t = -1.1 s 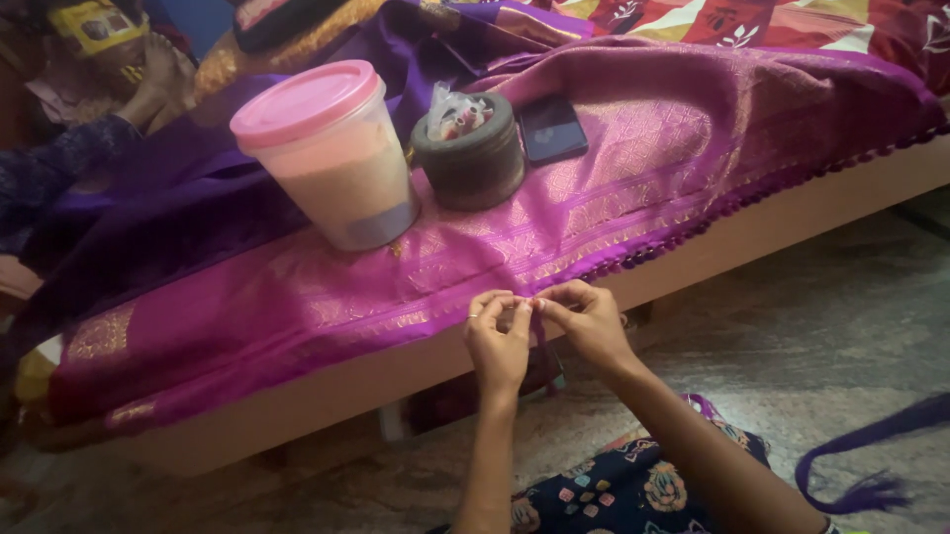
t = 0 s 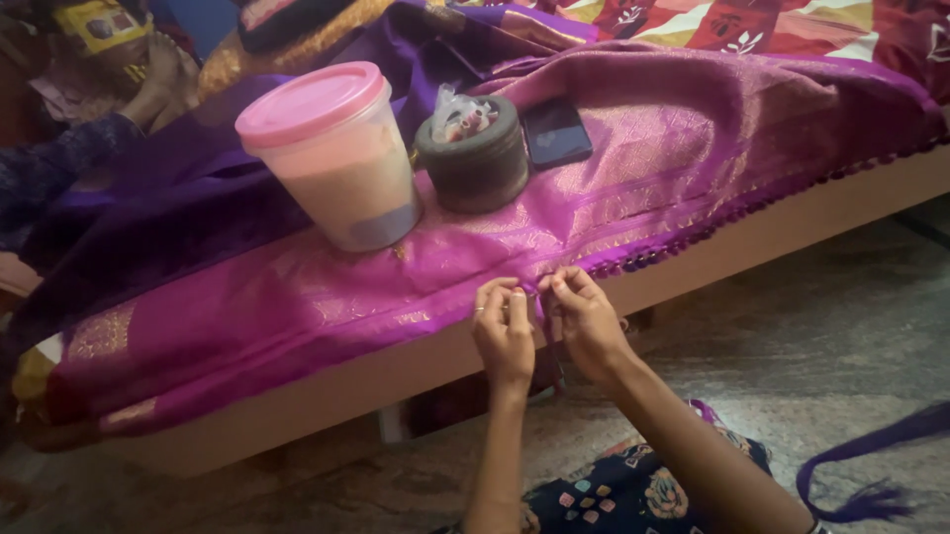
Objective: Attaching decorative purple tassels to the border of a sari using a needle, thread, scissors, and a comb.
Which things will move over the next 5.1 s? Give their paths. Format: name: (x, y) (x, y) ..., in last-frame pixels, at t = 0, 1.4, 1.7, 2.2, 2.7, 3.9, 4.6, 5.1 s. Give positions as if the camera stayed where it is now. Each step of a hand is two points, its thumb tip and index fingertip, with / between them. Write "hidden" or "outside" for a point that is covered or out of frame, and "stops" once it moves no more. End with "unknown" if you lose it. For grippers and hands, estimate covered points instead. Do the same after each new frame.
magenta thread tassel: (545, 309) (524, 318) (529, 321) (536, 318) (534, 309) stops
left hand: (517, 292)/(522, 292) (519, 317)/(524, 323) (518, 320)/(523, 324) (514, 314)/(521, 320) (520, 315)/(524, 318) (509, 312)/(511, 308) (514, 316)/(515, 314) (512, 313)/(509, 308)
right hand: (555, 281)/(553, 283) (534, 329)/(535, 328) (536, 305)/(531, 298) (548, 339)/(540, 333) (661, 516)/(661, 501) (671, 415)/(683, 429) (655, 404)/(673, 419) (676, 411)/(685, 424)

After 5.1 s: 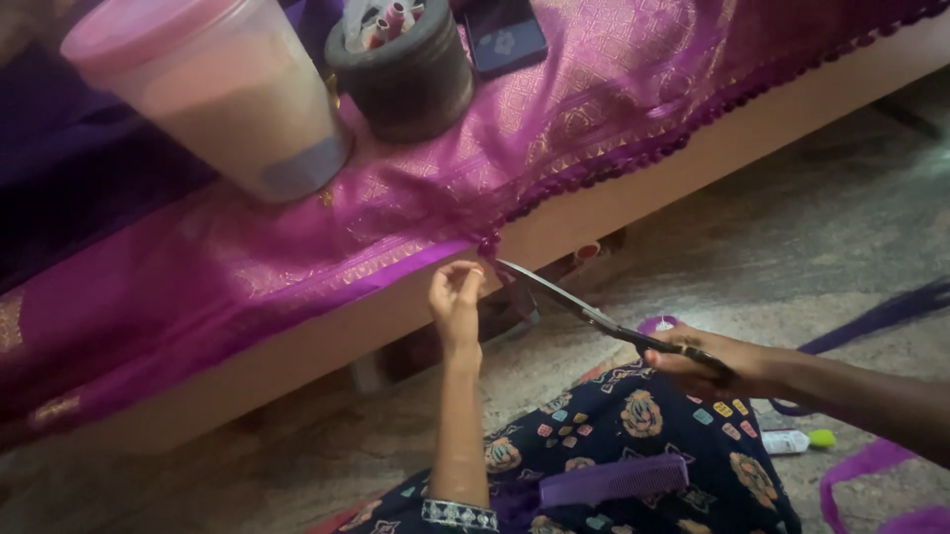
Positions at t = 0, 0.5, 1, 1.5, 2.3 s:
large black-handled scissors: (606, 323) (631, 282) (616, 233) (581, 229) (580, 233)
magenta thread tassel: (493, 260) (501, 265) (501, 286) (494, 277) (493, 273)
left hand: (476, 268)/(473, 263) (490, 249)/(501, 249) (489, 259)/(503, 255) stops
right hand: (652, 354)/(662, 366) (686, 325)/(699, 320) (671, 270)/(683, 245) (635, 255)/(631, 226) (633, 272)/(646, 238)

